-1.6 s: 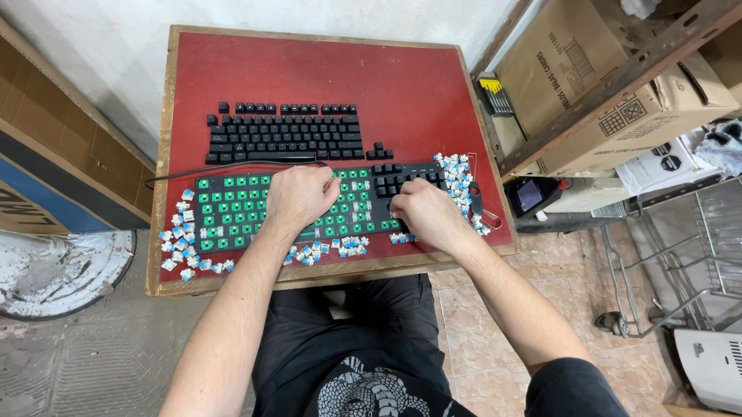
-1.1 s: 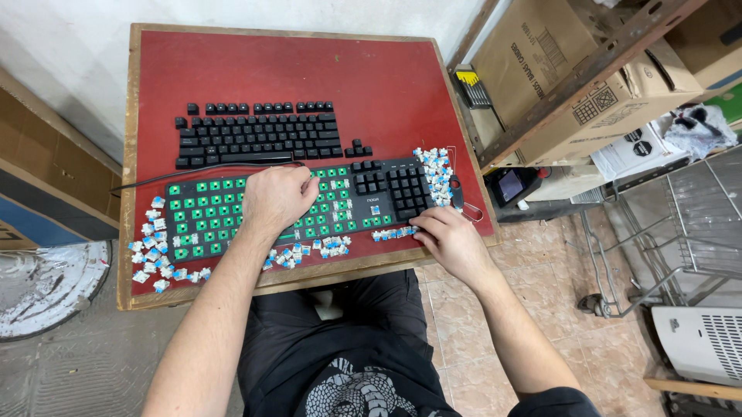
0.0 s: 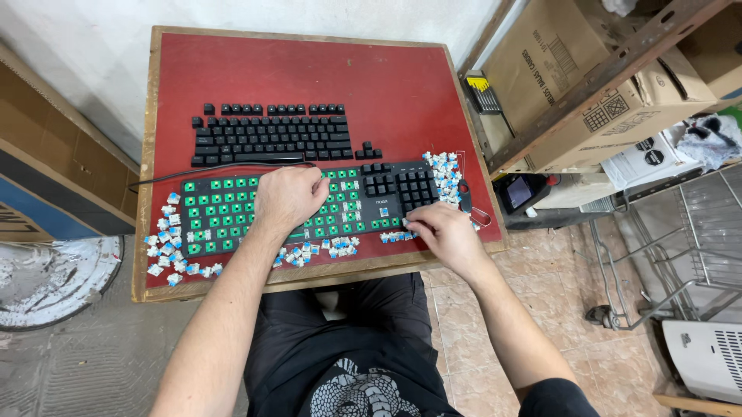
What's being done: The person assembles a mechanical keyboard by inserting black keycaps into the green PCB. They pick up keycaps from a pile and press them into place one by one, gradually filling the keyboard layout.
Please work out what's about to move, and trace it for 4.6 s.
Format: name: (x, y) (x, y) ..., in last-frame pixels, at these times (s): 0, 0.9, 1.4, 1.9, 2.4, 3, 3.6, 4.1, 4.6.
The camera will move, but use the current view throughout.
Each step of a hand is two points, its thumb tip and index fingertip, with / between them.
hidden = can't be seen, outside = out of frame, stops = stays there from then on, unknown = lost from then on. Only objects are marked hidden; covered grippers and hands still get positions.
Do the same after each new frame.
blue and white key switch: (414, 234) (414, 234) (423, 236) (420, 228) (387, 220) stops
blue and white key switch: (407, 235) (407, 235) (407, 235) (407, 235) hidden hidden hidden (408, 235) (376, 224)
right hand: (410, 224)/(406, 220) (408, 214)/(407, 209) (427, 241)/(428, 238) (422, 233)/(414, 221) (390, 220)/(390, 221) (389, 224)/(391, 221) (388, 221)/(391, 222) (409, 241)/(408, 234) (383, 224)/(379, 221)

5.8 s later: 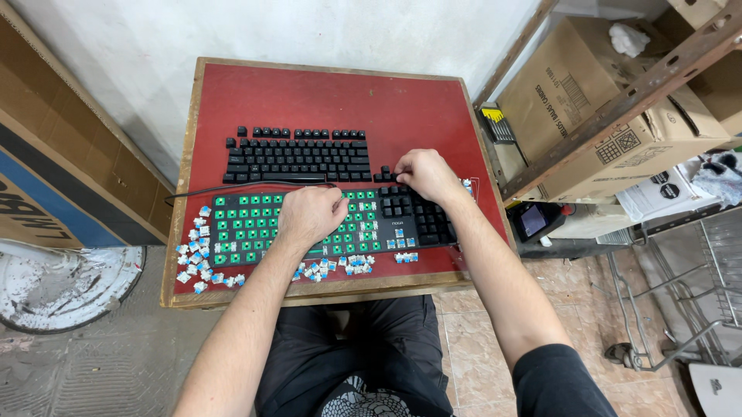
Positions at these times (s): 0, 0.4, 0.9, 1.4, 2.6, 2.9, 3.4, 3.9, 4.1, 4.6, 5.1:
black keycap: (395, 176) (406, 181) (416, 241) stops
black keycap: (387, 177) (387, 177) (387, 177) (387, 177) (406, 207) (400, 240) stops
black keycap: (385, 169) (385, 169) (385, 169) (385, 169) (385, 169) (385, 169) (385, 169) (385, 169) (385, 169) (397, 187) (400, 231)
right hand: (400, 178)/(397, 174) (411, 188)/(411, 182) (419, 245)/(417, 244) (422, 242)/(419, 240) (411, 211)/(406, 205) (408, 244)/(406, 240) (409, 248)/(409, 247) (402, 174)/(396, 167) (394, 171)/(388, 154) (404, 195)/(399, 183) (411, 234)/(406, 231)

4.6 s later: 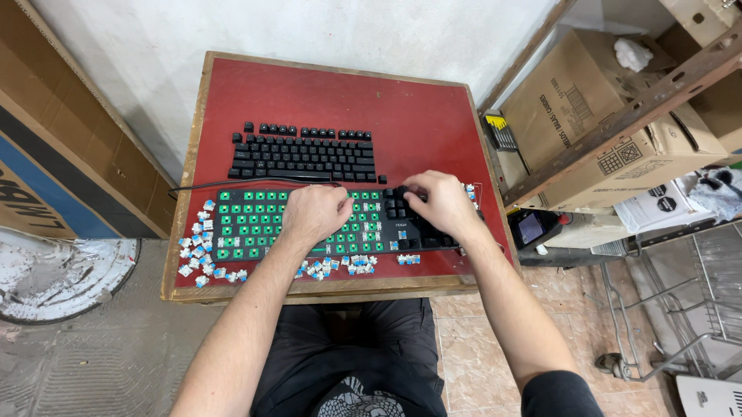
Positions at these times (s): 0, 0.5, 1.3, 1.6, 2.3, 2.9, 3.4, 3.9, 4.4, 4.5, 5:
black keycap: (402, 190) (404, 233) stops
black keycap: (383, 178) (383, 178) (383, 178) (383, 178) (383, 176) (401, 221) (394, 245) stops
right hand: (409, 197)/(405, 185) (415, 236)/(410, 233) (411, 242)/(406, 234) (422, 237)/(413, 228) (402, 176)/(384, 172) (401, 225)/(397, 222) (400, 249)/(400, 247) (426, 218)/(416, 215) (414, 205)/(403, 202) (414, 205)/(403, 204) (414, 198)/(401, 190)

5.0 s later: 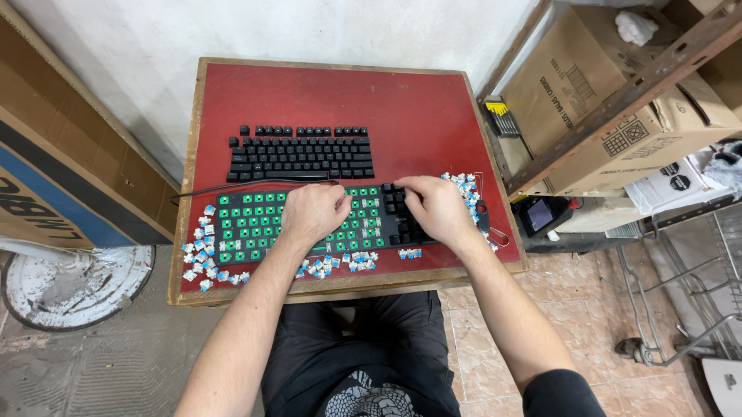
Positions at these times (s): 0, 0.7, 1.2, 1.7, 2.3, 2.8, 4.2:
left hand: (348, 200)/(331, 209) (398, 262)/(393, 249) (400, 258)/(393, 253) (397, 249)/(394, 250) (372, 241)/(373, 240) (378, 242)/(383, 236) (376, 237)/(376, 233)
right hand: (410, 191)/(396, 184) (438, 230)/(430, 226) (430, 232)/(423, 229) (423, 235)/(417, 231) (423, 236)/(417, 234) (422, 237)/(417, 234) (418, 247)/(403, 237)

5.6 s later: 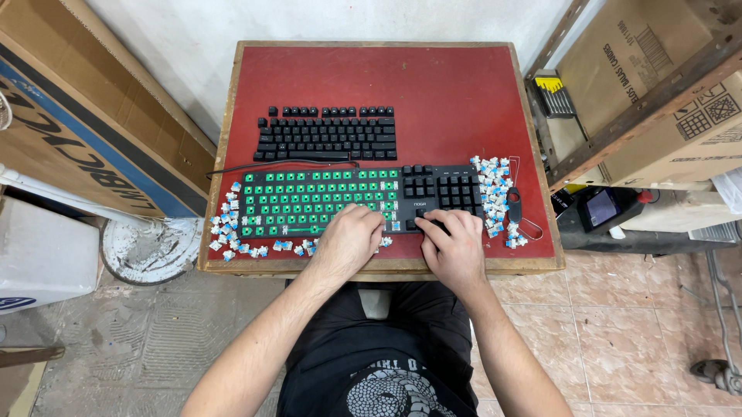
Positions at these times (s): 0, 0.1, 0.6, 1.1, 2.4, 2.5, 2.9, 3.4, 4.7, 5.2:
left hand: (381, 227)/(381, 227) (379, 227)/(380, 228) (381, 227)/(379, 230) (387, 250)/(387, 237) (370, 226)/(369, 229) (369, 226)/(370, 228) (366, 228)/(363, 231) (367, 227)/(368, 232) (361, 230)/(365, 223) (350, 228)/(353, 227)

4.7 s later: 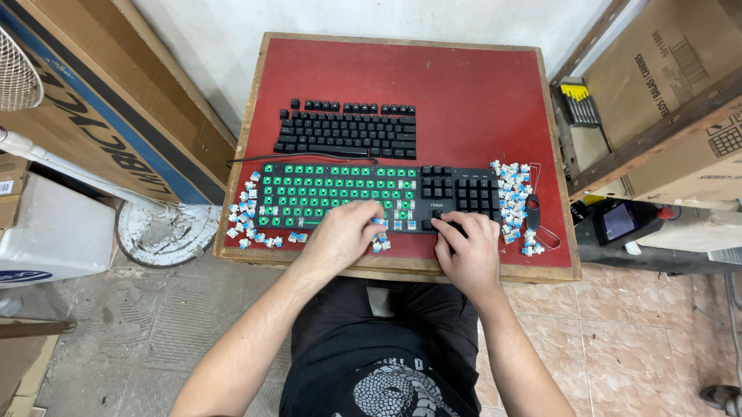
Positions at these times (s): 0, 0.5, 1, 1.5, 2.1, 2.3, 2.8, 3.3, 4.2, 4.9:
blue and white key switch: hidden hidden hidden hidden (344, 216) (325, 216) (328, 222) stops
blue and white key switch: hidden hidden hidden hidden hidden hidden hidden hidden (308, 242) (275, 218)
left hand: (378, 227)/(382, 220) (367, 224)/(370, 223) (370, 226)/(375, 226) (379, 246)/(377, 234) (341, 219)/(347, 216) (325, 228)/(329, 212) (329, 223)/(329, 222) (332, 224)/(327, 224) (312, 247)/(307, 243) (282, 222)/(283, 214)

